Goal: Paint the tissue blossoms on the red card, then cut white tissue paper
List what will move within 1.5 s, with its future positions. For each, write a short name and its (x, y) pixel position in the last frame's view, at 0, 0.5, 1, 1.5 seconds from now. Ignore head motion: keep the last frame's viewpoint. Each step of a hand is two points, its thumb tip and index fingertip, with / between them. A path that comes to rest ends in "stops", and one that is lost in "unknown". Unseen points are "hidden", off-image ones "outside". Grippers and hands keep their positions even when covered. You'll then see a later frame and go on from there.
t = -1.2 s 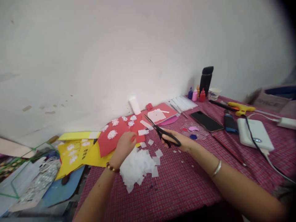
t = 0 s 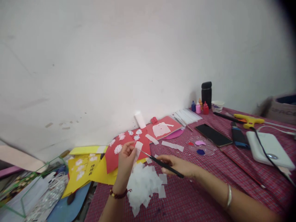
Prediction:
black scissors: (163, 165) (161, 161) (163, 170) (160, 171)
white tissue strip: (138, 149) (137, 157) (126, 157) (135, 161)
left hand: (137, 148)/(134, 144) (137, 148)/(137, 148) (127, 156)/(124, 158) (136, 160)/(135, 162)
right hand: (161, 173)/(153, 163) (160, 169)/(155, 164) (160, 180)/(154, 172) (158, 180)/(152, 172)

